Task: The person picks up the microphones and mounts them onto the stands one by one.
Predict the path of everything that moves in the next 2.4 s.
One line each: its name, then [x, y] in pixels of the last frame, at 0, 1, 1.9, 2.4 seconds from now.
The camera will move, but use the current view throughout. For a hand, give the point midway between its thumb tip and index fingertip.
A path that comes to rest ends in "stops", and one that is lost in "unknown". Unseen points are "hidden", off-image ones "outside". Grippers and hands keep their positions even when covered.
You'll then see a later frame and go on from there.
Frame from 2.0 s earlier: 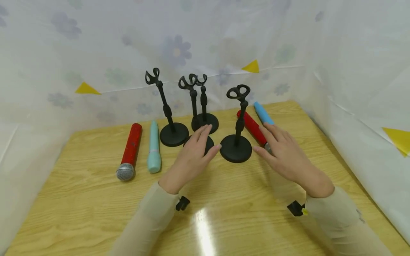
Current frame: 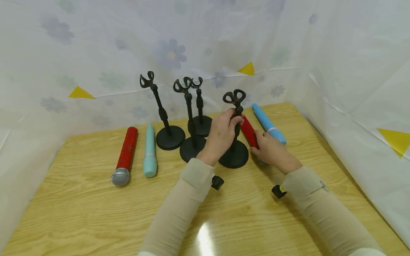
red microphone with silver mesh head: [251, 135] [250, 134] [255, 119] [257, 109]
right hand: [256, 140] [247, 127] [254, 107] [257, 107]

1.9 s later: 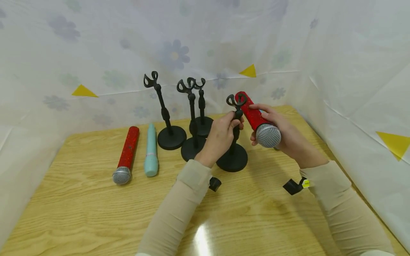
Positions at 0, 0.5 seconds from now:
red microphone with silver mesh head: [257, 119] [260, 110]

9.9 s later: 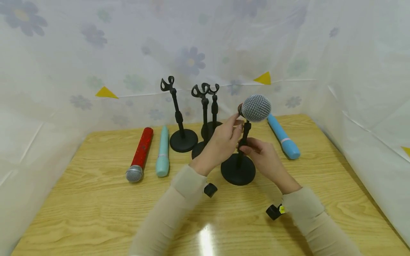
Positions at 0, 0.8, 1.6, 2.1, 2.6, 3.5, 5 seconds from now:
red microphone with silver mesh head: [251, 109] [251, 110] [252, 109] [251, 109] [250, 114] [247, 120] [247, 121]
left hand: [244, 119] [251, 145] [251, 144] [251, 144] [252, 144] [251, 143] [249, 145]
right hand: [242, 144] [238, 159] stops

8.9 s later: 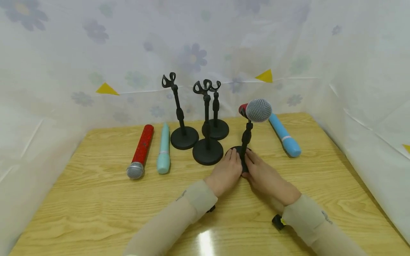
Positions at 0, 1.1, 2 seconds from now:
red microphone with silver mesh head: [252, 110] [249, 92] [251, 85]
black microphone stand: [246, 138] [243, 120] [245, 112]
left hand: [241, 161] [240, 143] [241, 135]
right hand: [246, 162] [245, 145] [245, 138]

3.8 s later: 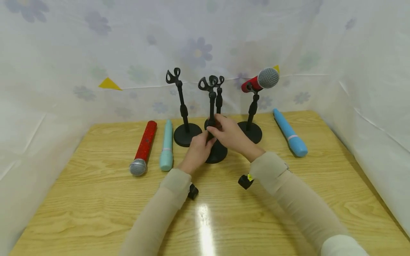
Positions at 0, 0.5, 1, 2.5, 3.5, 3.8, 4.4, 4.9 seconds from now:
black microphone stand: [212, 124] [214, 128] [224, 138] [229, 156] stops
blue microphone: [290, 133] [290, 133] [290, 133] [290, 133] [288, 131] [287, 131] [288, 135] [280, 139]
left hand: [217, 135] [220, 142] [229, 153] [234, 172] stops
right hand: [210, 124] [211, 129] [221, 140] [251, 156] [286, 132] [288, 133] [284, 133] [281, 138]

